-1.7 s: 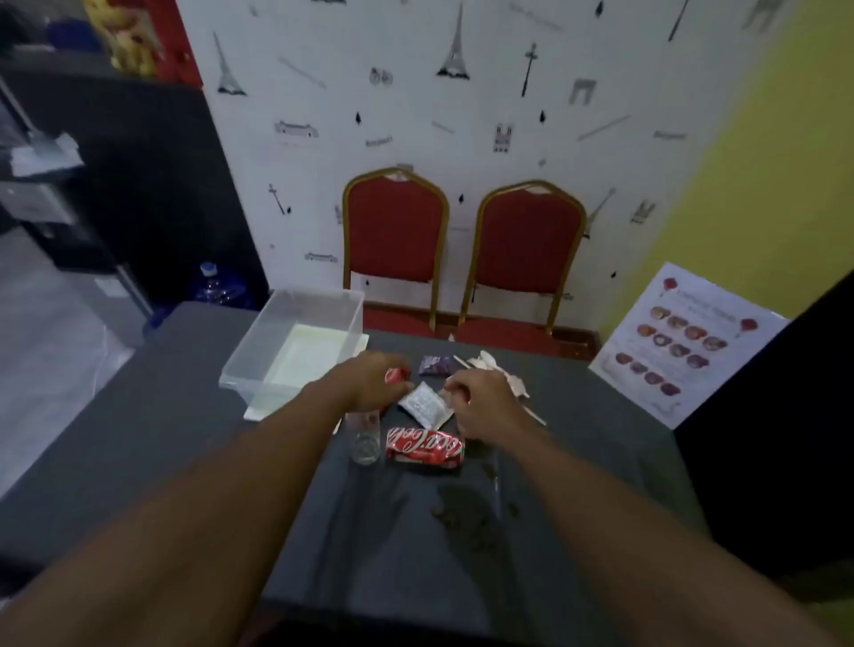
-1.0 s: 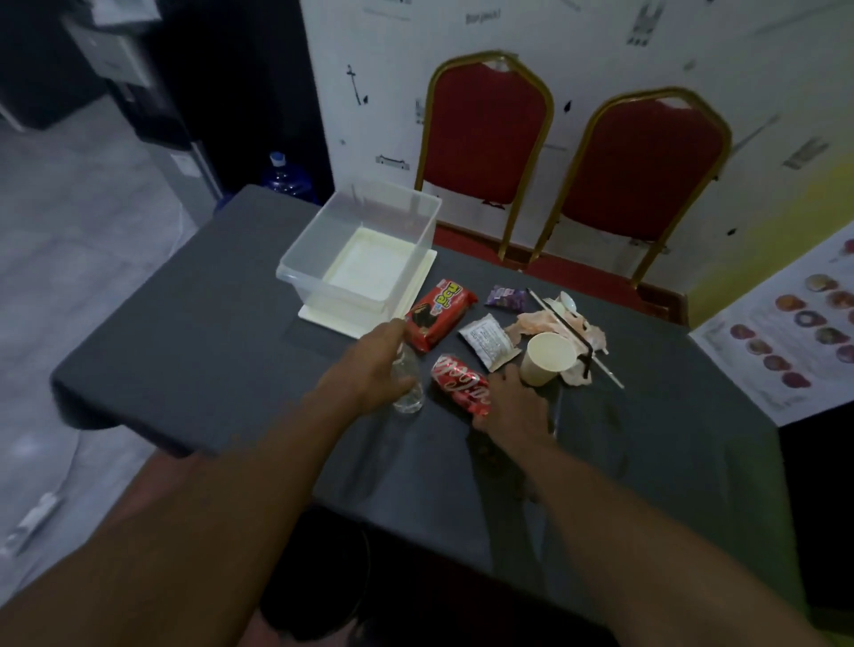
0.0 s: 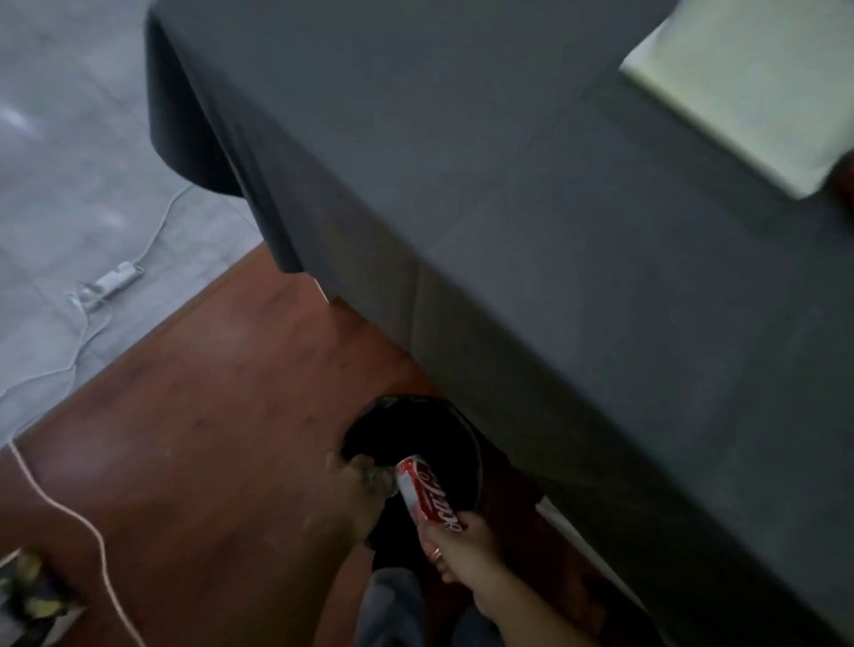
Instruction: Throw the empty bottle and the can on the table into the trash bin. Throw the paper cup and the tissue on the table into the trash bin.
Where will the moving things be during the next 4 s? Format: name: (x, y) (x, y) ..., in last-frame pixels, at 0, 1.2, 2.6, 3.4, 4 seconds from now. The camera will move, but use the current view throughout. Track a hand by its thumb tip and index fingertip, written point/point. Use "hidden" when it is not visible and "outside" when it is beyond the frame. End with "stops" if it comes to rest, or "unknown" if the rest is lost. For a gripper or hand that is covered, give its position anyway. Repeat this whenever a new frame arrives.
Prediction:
left hand: (380, 482)/(369, 468) (405, 462)/(416, 440) outside outside outside
right hand: (418, 512)/(437, 524) (443, 475)/(446, 452) outside outside outside

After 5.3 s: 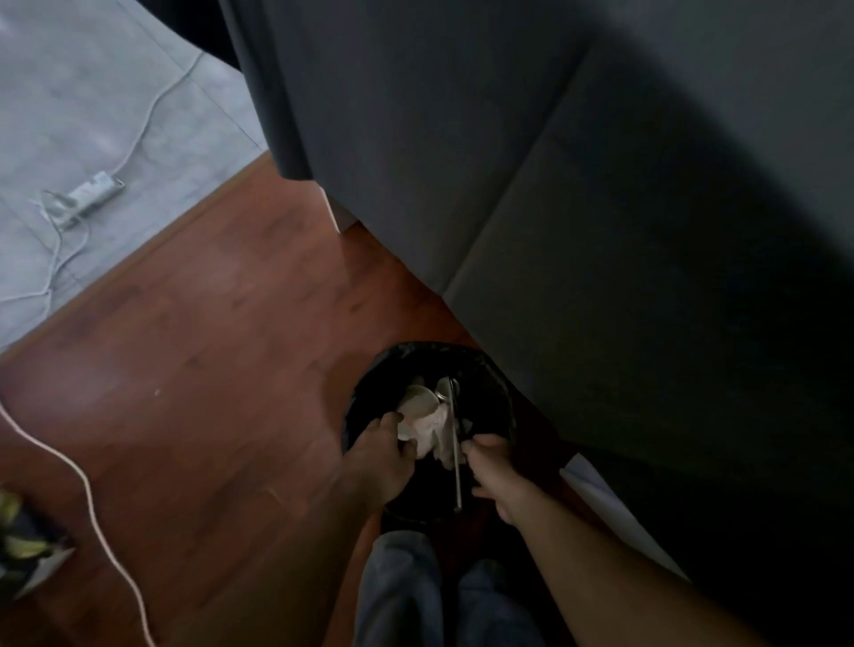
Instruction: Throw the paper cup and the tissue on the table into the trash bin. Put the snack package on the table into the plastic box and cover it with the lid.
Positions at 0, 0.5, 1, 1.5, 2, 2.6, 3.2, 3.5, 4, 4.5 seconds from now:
paper cup: (416, 407) (487, 483) hidden hidden hidden hidden hidden hidden hidden hidden
crumpled tissues with chopsticks: (440, 431) (463, 452) (463, 452) hidden hidden hidden hidden hidden hidden hidden
left hand: (411, 436)/(399, 412) (488, 426)/(485, 393) unknown
right hand: (461, 444)/(464, 445) (520, 442)/(499, 413) unknown

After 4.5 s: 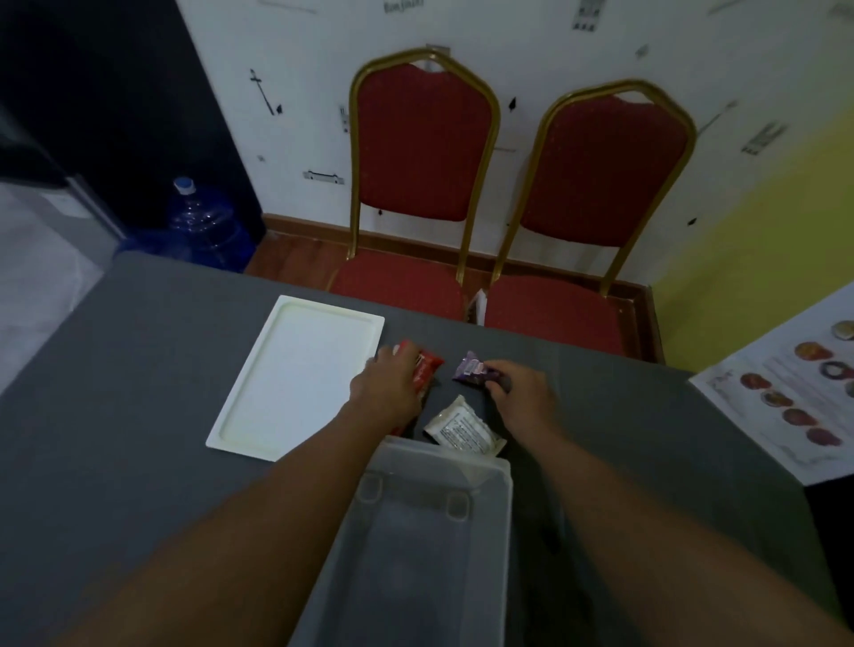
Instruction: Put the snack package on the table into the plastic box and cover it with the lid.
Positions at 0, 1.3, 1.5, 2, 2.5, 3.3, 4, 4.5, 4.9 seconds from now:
red snack package: (418, 374) (397, 498) (390, 492) (376, 543) stops
small purple snack packet: (478, 372) (467, 520) (434, 508) (439, 507) stops
white snack packet: (464, 430) (464, 430) (464, 430) (464, 430) (464, 430) (500, 385) (405, 543) (416, 557) (426, 574)
left hand: (431, 387)/(419, 344) (415, 591)/(407, 508) (393, 577)/(398, 498) (380, 492)/(376, 441) (373, 482)/(377, 428) (366, 482)/(377, 427) (360, 485)/(377, 429) (360, 482)/(378, 428) (283, 414)/(285, 383)
right hand: (494, 380)/(489, 360) (429, 565)/(444, 535) (416, 544)/(428, 522) (427, 504)/(428, 502) (505, 388)/(490, 372) (485, 413)/(506, 398) (431, 583)/(422, 530) (410, 620)/(412, 537) (340, 438)/(333, 413)

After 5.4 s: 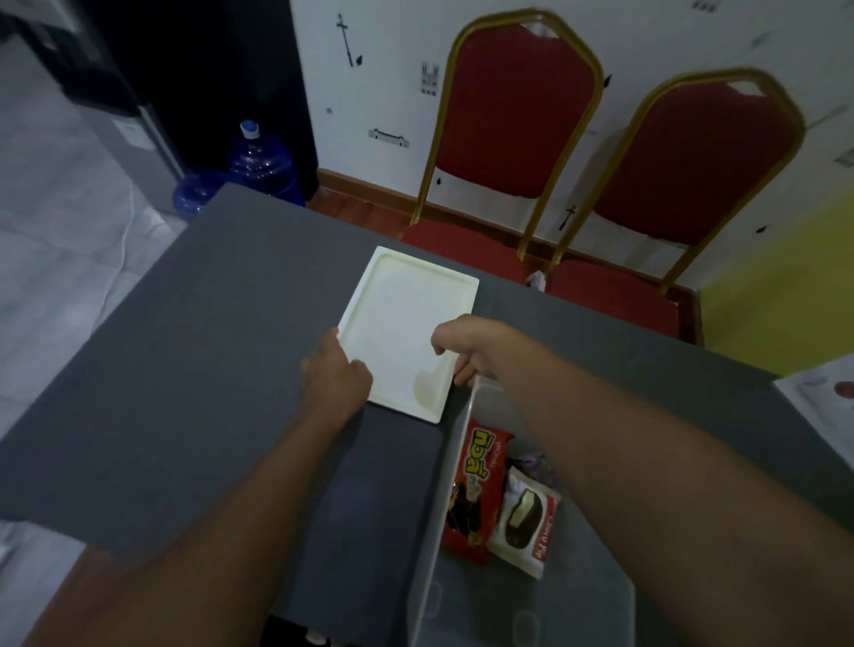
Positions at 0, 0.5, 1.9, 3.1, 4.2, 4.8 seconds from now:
clear plastic box: (523, 534) (523, 534) (523, 534) (504, 559) (439, 378) (408, 304)
white plastic lid: (406, 331) (451, 227) (519, 538) (512, 525) (445, 339) (413, 270)
left hand: (355, 362)/(333, 336) (371, 229)/(335, 247) (482, 440)/(467, 418) (478, 400)/(471, 412) (351, 329)/(365, 329) (331, 253)/(333, 260)
right hand: (440, 352)/(453, 341) (506, 232)/(528, 241) (651, 466)/(638, 450) (638, 465)/(621, 448) (532, 366)/(508, 359) (479, 282)/(472, 276)

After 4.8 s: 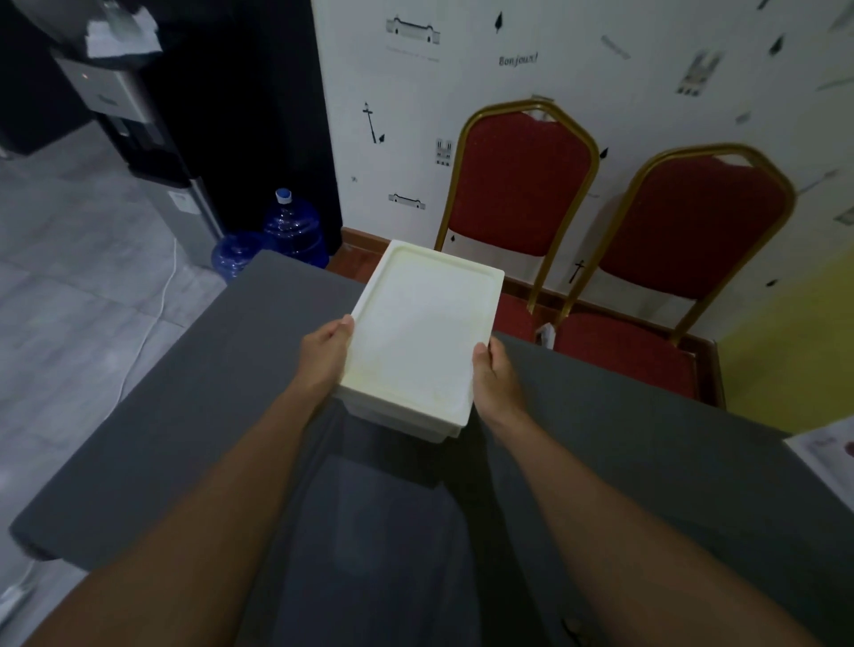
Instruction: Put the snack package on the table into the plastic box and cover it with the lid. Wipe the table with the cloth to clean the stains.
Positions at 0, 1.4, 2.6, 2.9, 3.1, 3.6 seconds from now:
white plastic lid: (423, 330) (426, 306) stops
left hand: (349, 317)/(351, 322) outside outside outside outside outside
right hand: (481, 343)/(475, 336) outside outside outside outside outside

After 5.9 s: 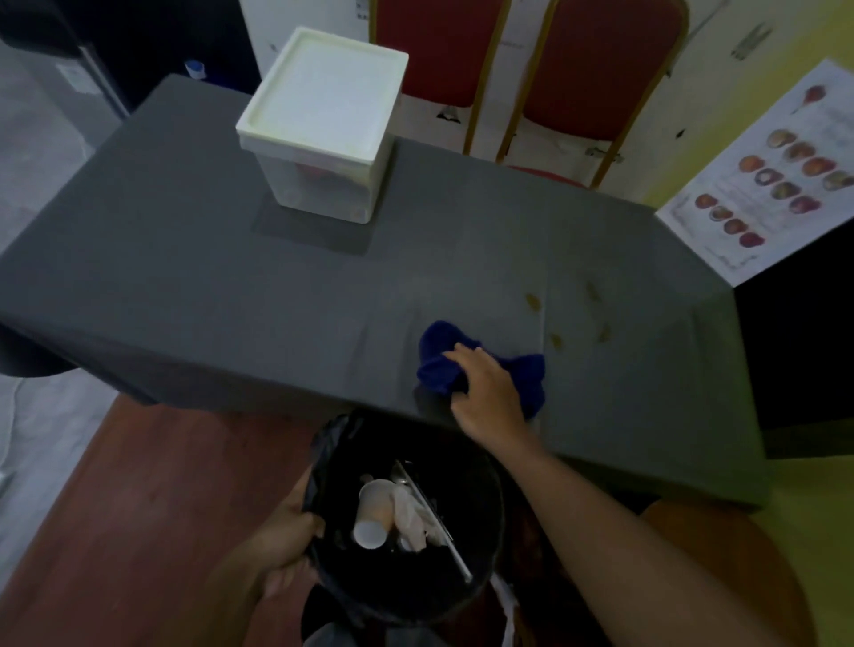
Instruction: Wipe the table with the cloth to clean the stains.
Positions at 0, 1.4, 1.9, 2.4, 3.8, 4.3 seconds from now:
blue cloth: (478, 368) (404, 463) (414, 499) (389, 464) (328, 463) (267, 474)
black trash bin: (406, 515) (391, 518) (318, 537) (241, 544) (236, 492) (236, 492)
left hand: (321, 534)/(327, 478) (313, 541)/(319, 465) (242, 587)/(236, 494) (167, 602)/(145, 534) (265, 530)/(242, 512) (255, 443)/(265, 426)
right hand: (463, 397)/(448, 356) (419, 479)/(404, 471) (417, 470)/(406, 454) (395, 468)/(380, 459) (321, 464)/(345, 460) (285, 435)/(286, 426)

